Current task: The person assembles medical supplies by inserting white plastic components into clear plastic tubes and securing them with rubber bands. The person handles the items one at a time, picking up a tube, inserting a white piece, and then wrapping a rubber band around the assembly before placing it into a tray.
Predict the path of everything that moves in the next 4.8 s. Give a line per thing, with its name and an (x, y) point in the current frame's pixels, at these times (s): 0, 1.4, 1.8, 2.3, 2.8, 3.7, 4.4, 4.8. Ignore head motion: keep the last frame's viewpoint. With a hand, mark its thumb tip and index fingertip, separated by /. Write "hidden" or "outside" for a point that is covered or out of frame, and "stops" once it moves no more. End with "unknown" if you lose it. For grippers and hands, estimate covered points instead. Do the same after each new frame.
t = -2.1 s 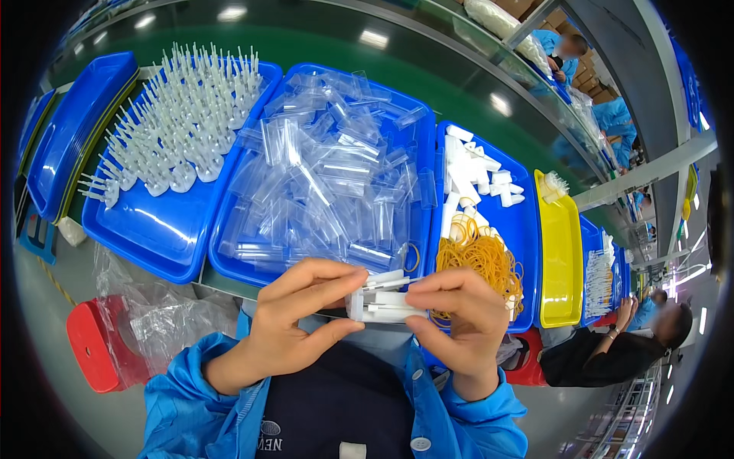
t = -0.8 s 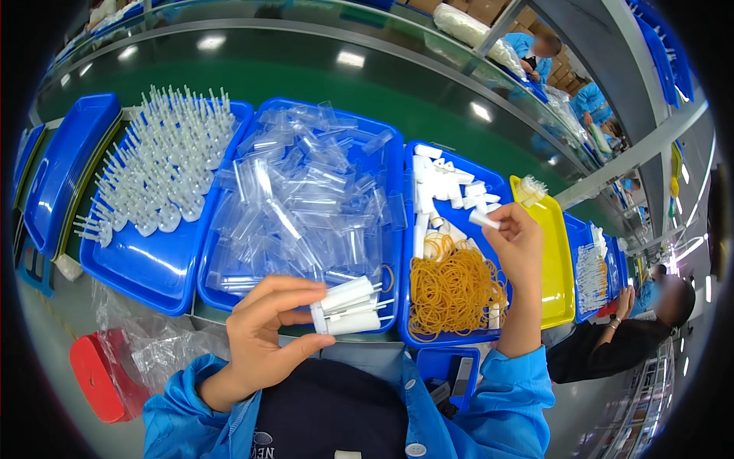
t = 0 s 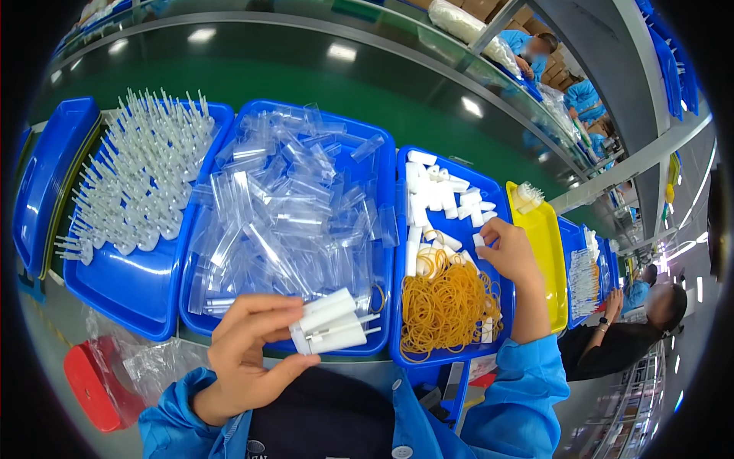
white pronged plastic holder: (328, 325) (331, 346) (329, 347) (339, 355) (292, 332) (295, 332) (302, 336) (304, 334)
white plastic wedge piece: (479, 242) (386, 347) (380, 340) (346, 356) hidden hidden hidden hidden
clear plastic tube: hidden hidden hidden hidden hidden (392, 311) (383, 344) (366, 341)
left hand: (320, 357)/(300, 312) (317, 372)/(309, 324) (315, 372)/(305, 327) (332, 380)/(330, 334) (291, 353)/(280, 316) (294, 358)/(284, 321) (300, 360)/(293, 325) (305, 357)/(300, 328)
right hand: (480, 251)/(486, 238) (392, 360)/(401, 348) (381, 351)/(390, 336) (347, 374)/(355, 364) (404, 311)/(399, 305) (389, 317)/(396, 302) (365, 353)/(378, 326) (357, 352)/(371, 329)

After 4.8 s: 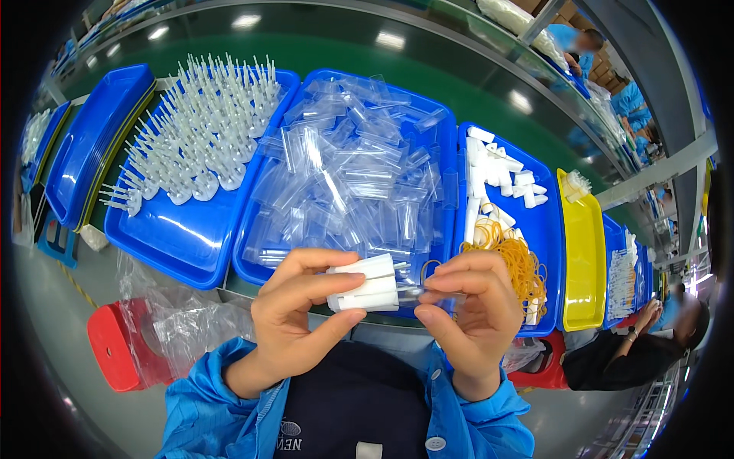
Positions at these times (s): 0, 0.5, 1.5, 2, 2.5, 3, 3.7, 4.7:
white pronged plastic holder: (364, 287) (363, 289) (376, 276) (320, 242) (348, 269) (360, 284) (365, 285) (367, 290)
clear plastic tube: (427, 296) (421, 297) (395, 261) hidden hidden hidden hidden hidden
clear plastic tube: hidden hidden hidden (359, 280) (432, 276) (452, 282) (432, 293) (425, 289)
left hand: (361, 313)/(361, 279) (361, 318)/(365, 299) (364, 309)/(364, 269) (319, 279)/(293, 222) (338, 299)/(332, 252) (348, 313)/(345, 273) (350, 313)/(350, 275) (360, 319)/(368, 291)
right hand: (415, 309)/(434, 283) (413, 306)/(432, 285) (357, 308)/(423, 238) (363, 309)/(369, 284) (410, 294)/(422, 262) (451, 290)/(456, 265) (436, 292)/(448, 274) (418, 294)/(440, 262)

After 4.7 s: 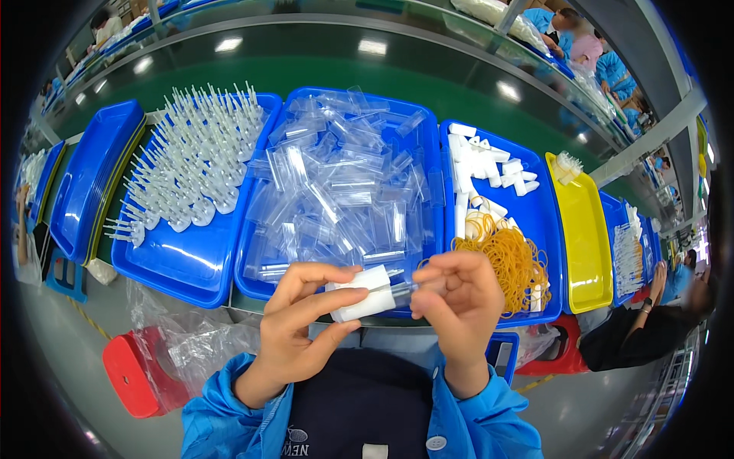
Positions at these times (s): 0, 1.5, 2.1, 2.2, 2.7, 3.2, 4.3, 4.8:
white pronged plastic holder: (361, 295) (334, 279) (357, 292) (357, 292) (360, 292) (363, 299) (365, 281) (374, 290)
clear plastic tube: hidden (434, 271) (431, 284) (421, 287) (423, 291) (415, 292) (383, 263) hidden
left hand: (358, 323)/(362, 296) (318, 309)/(304, 263) (351, 324)/(340, 285) (351, 323)/(343, 286) (355, 320)/(350, 286) (360, 323)/(370, 297) (359, 318)/(350, 263) (352, 323)/(359, 258)
right hand: (411, 294)/(429, 260) (432, 278)/(428, 251) (448, 278)/(447, 266) (442, 281)/(443, 269) (432, 288)/(436, 276) (418, 291)/(425, 268) (359, 318)/(400, 252) (354, 312)/(396, 248)

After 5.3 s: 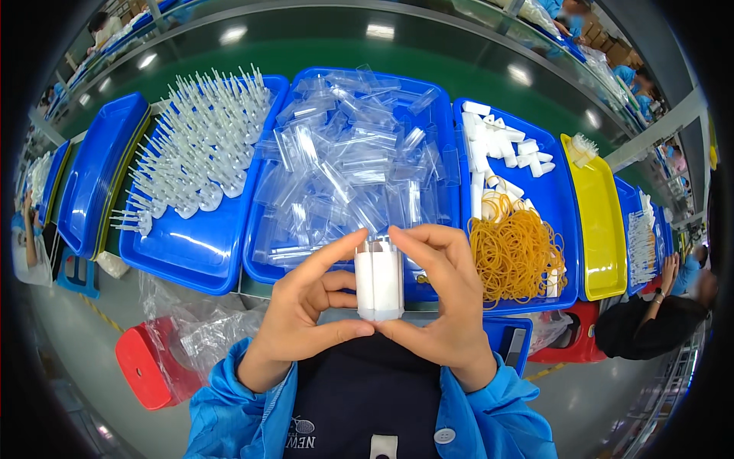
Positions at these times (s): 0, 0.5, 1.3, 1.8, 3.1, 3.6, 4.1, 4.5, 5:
white pronged plastic holder: (380, 281) (380, 292) (318, 273) (357, 272) (378, 281) (377, 285) (393, 284) (400, 285) (392, 276)
clear plastic tube: hidden hidden (398, 248) (458, 239) (445, 279) (434, 278) (437, 257) (438, 259) (423, 252)
left hand: (374, 332)/(360, 232) (376, 338)/(366, 240) (299, 295)/(298, 242) (355, 305)/(342, 252) (376, 310)/(377, 276) (375, 315)/(385, 290) (391, 311)/(379, 272) (396, 310)/(387, 272) (395, 308)/(380, 266)
right hand: (379, 312)/(394, 232) (380, 314)/(396, 248) (413, 256)/(414, 236) (458, 251)/(457, 222) (446, 283)/(459, 263) (438, 280)/(450, 261) (386, 303)/(465, 233) (380, 311)/(461, 232) (370, 309)/(440, 232)

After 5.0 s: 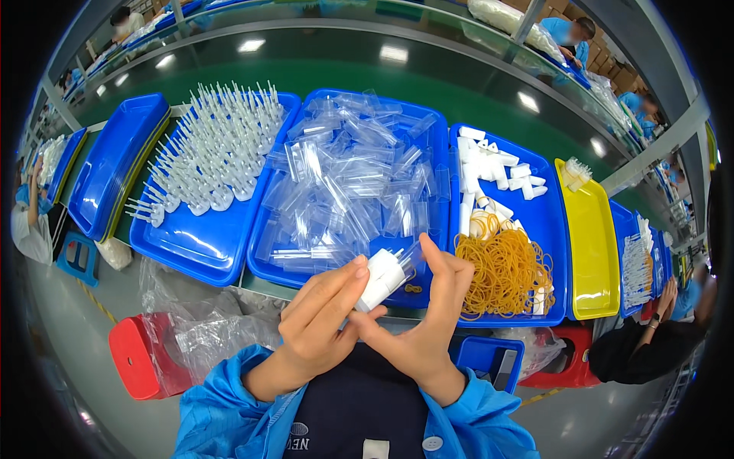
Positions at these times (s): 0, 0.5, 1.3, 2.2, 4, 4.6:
white pronged plastic holder: (380, 279) (366, 268) (352, 267) (372, 283) (385, 281) (381, 281)
clear plastic tube: (408, 258) (391, 251) hidden hidden hidden hidden
clear plastic tube: hidden hidden (438, 247) (441, 270) (435, 279) (427, 279)
left hand: (381, 310)/(368, 267) (368, 297)/(346, 249) (350, 295)/(342, 251) (376, 309)/(376, 272) (380, 310)/(394, 279) (375, 308)/(392, 278)
right hand: (357, 309)/(424, 241) (371, 293)/(416, 236) (445, 248)/(454, 227) (457, 263)/(461, 255) (446, 271)/(456, 265) (431, 272)/(446, 262)

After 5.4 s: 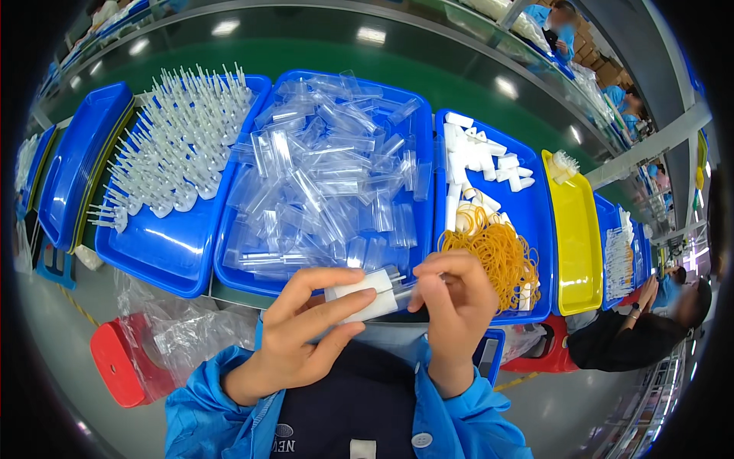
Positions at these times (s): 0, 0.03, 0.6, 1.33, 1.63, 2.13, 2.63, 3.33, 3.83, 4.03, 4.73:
white pronged plastic holder: (362, 297) (364, 297) (374, 285) (384, 281) (358, 268) (350, 276) (372, 292) (297, 261) (378, 306) (349, 284) (433, 311)
clear plastic tube: (407, 293) (406, 292) (414, 256) (392, 275) hidden hidden hidden hidden hidden hidden hidden
yellow rubber band: hidden hidden hidden hidden hidden (502, 251) (433, 272) (335, 316) (371, 304) (340, 283) (412, 303)
left hand: (360, 329)/(371, 294) (360, 330)/(370, 295) (363, 311)/(369, 281) (375, 308)/(371, 273) (352, 298)/(342, 259) (344, 306)/(338, 256) (360, 318)/(353, 270) (259, 256)/(287, 231) (359, 342)/(365, 319) (343, 315)/(324, 272) (393, 286)/(429, 277)
right hand: (422, 274)/(425, 268) (422, 276)/(425, 268) (364, 309)/(441, 238) (361, 303)/(412, 255) (424, 296)/(455, 258) (514, 245)/(514, 245) (429, 303)/(424, 256) (378, 343)/(383, 336) (373, 329)/(395, 274) (388, 352)/(419, 285) (389, 320)/(418, 274)

